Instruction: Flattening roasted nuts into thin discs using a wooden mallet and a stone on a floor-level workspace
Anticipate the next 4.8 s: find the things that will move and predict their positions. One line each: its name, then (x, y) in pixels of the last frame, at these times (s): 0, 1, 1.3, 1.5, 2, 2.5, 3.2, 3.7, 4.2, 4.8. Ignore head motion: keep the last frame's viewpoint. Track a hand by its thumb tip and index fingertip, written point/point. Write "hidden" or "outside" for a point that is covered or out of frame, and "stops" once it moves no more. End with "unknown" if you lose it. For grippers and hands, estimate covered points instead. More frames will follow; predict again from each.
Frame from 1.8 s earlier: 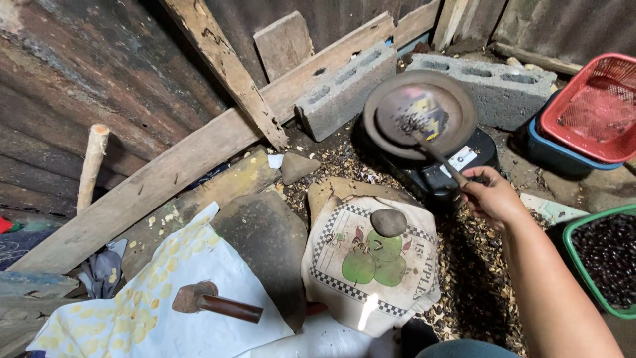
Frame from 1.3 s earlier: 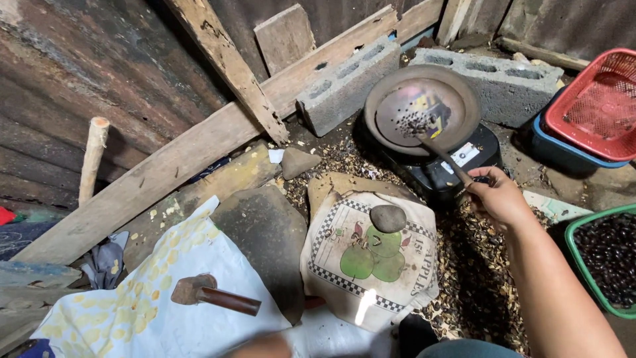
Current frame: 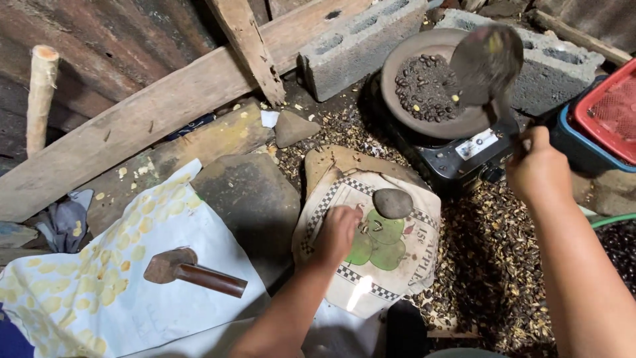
perforated metal skimmer with wooden handle: (491, 78) (459, 89) (447, 92) stops
round grey stone: (393, 203) (393, 203) (393, 203) (386, 194) (381, 215) (377, 218) (376, 210) (368, 212) (377, 219) (376, 199)
left hand: (355, 220)/(360, 216) (346, 225)/(349, 219) (344, 222)/(346, 217) (362, 226)/(359, 219) (353, 221)/(352, 212) (355, 222)/(351, 216) (349, 221)/(345, 215) (344, 224)/(346, 212) (355, 219)/(351, 212) (342, 220)/(344, 210)
right hand: (519, 159)/(527, 140) (460, 172)/(458, 157) (370, 233)/(370, 222) (385, 213)/(379, 182) (378, 228)/(380, 201) (371, 230)/(375, 207) (374, 220)/(376, 199) (361, 223)/(364, 200) (376, 230)/(376, 206) (372, 209)/(380, 190)

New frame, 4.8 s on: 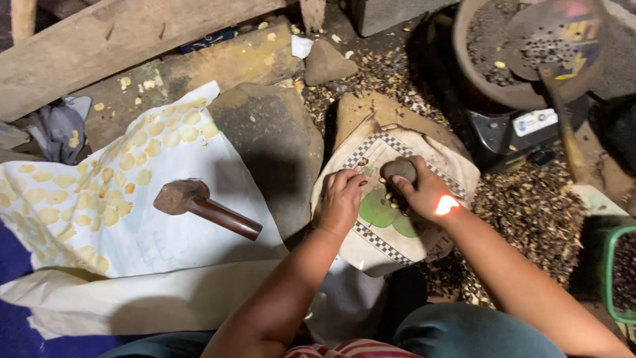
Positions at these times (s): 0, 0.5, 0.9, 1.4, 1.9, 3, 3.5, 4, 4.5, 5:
round grey stone: (399, 172) (400, 182) (394, 175) (389, 183) (390, 174) (394, 182) (416, 165) (446, 185) stops
handful of pale nut kernels: hidden (393, 209) (393, 209) (393, 209) (393, 209) (393, 209) (393, 209) (393, 209) (393, 209) (388, 188)
left hand: (361, 188)/(366, 178) (378, 192)/(376, 184) (359, 193)/(366, 181) (371, 193)/(370, 185) (356, 189)/(356, 178) (366, 201)/(353, 174) (360, 190)/(358, 186) (358, 182)/(362, 197) (366, 207)/(371, 193) (365, 188)/(373, 186)
right hand: (396, 181)/(407, 163) (401, 198)/(406, 173) (395, 189)/(400, 166) (395, 202)/(400, 180) (394, 188)/(399, 168) (400, 201)/(400, 175) (415, 169)/(414, 166) (400, 188)/(402, 177) (400, 215)/(397, 208) (386, 194)/(381, 185)

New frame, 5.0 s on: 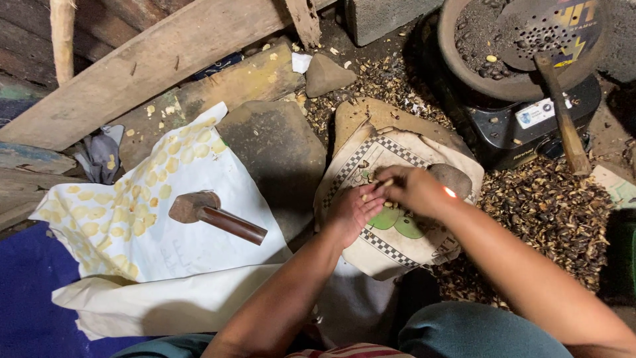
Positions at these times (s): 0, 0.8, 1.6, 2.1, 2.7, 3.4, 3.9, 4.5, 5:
brown mallet: (212, 216) (212, 216) (197, 237) (205, 185) (154, 185) (188, 183) (137, 180) (97, 192) (145, 197)
white sheet with flattened nut discs: (159, 215) (159, 215) (159, 215) (159, 215) (159, 215) (159, 215) (162, 233) (134, 243) (134, 243)
handful of pale nut kernels: (381, 189) (358, 209) (98, 234) hidden hidden hidden hidden hidden hidden
left hand: (364, 190)/(373, 186) (356, 196)/(362, 195) (120, 196)/(135, 187) (217, 174)/(214, 171) (194, 193)/(191, 192) (182, 196)/(182, 193) (181, 185)/(172, 179) (186, 182)/(167, 169) (169, 220)/(162, 220)
right hand: (385, 195)/(381, 186) (397, 209)/(397, 201) (215, 247)/(227, 221) (220, 189)/(243, 183) (165, 178)/(188, 169) (206, 188)/(221, 178) (156, 181)/(166, 168) (123, 189)/(143, 188) (161, 197)/(181, 190)

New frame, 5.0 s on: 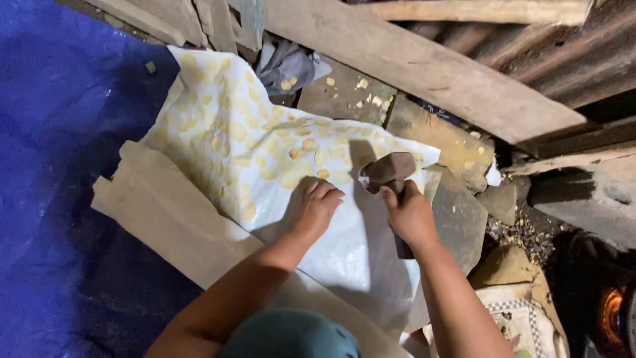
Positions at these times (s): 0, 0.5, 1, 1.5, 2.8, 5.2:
brown mallet: (393, 185) (375, 193) (372, 197) (358, 199) (346, 190) (392, 234)
white sheet with flattened nut discs: (283, 181) (285, 175) (283, 179) (279, 182) (284, 177) (404, 214)
left hand: (344, 202)/(342, 196) (327, 194)/(332, 179) (328, 201)/(328, 194) (314, 193)/(315, 184) (297, 200)/(292, 177) unknown
right hand: (383, 190)/(395, 199) (365, 203)/(384, 204) (364, 207)/(380, 208) (344, 213)/(362, 211) (336, 204)/(353, 202) outside

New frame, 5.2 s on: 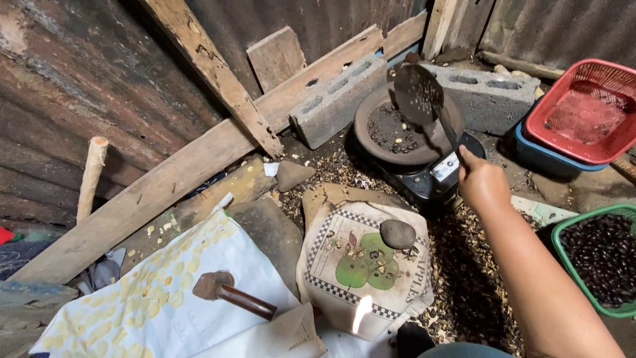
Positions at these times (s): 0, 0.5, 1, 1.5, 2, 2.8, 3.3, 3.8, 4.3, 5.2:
perforated metal skimmer with wooden handle: (421, 101) (437, 125) (419, 115) (414, 112) (430, 115) (410, 122) (403, 127) (401, 128) (404, 126) (401, 113)
right hand: (464, 171)/(461, 152) (469, 173)/(466, 166) (449, 179)/(447, 167) (455, 174)/(460, 162) (468, 176)/(472, 166) (454, 179)/(454, 174) (455, 180)/(454, 176) (456, 182)/(455, 178) (459, 183)/(458, 178) (435, 157)/(437, 146)

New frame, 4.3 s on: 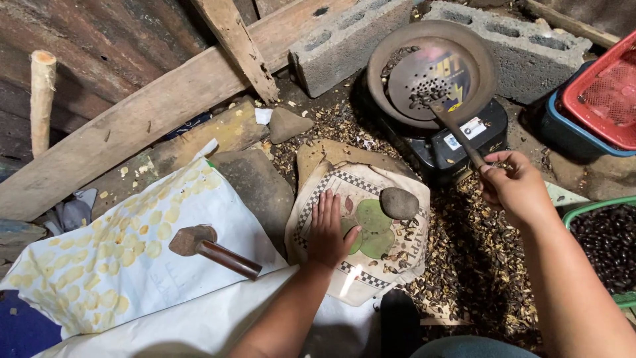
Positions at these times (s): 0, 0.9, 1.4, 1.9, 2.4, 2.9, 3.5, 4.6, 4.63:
perforated metal skimmer with wooden handle: (430, 93) (430, 77) (413, 76) stops
round grey stone: (399, 203) (399, 203) (395, 207) (376, 212) (357, 215) (375, 211) (385, 175) (359, 214) (358, 212)
left hand: (358, 227)/(336, 197) (346, 223)/(347, 212) (352, 223)/(346, 218) (340, 220)/(340, 212) (338, 226)/(333, 213) (329, 224)/(329, 218) (334, 225)/(332, 218) (335, 222)/(331, 217) (339, 223)/(333, 217)
right hand: (487, 169)/(486, 162) (465, 137)/(471, 123) (386, 223)/(391, 200) (365, 226)/(367, 204) (351, 227)/(349, 206) (365, 223)/(368, 199) (370, 186)/(380, 169) (352, 226)/(353, 202) (353, 227)/(352, 202)

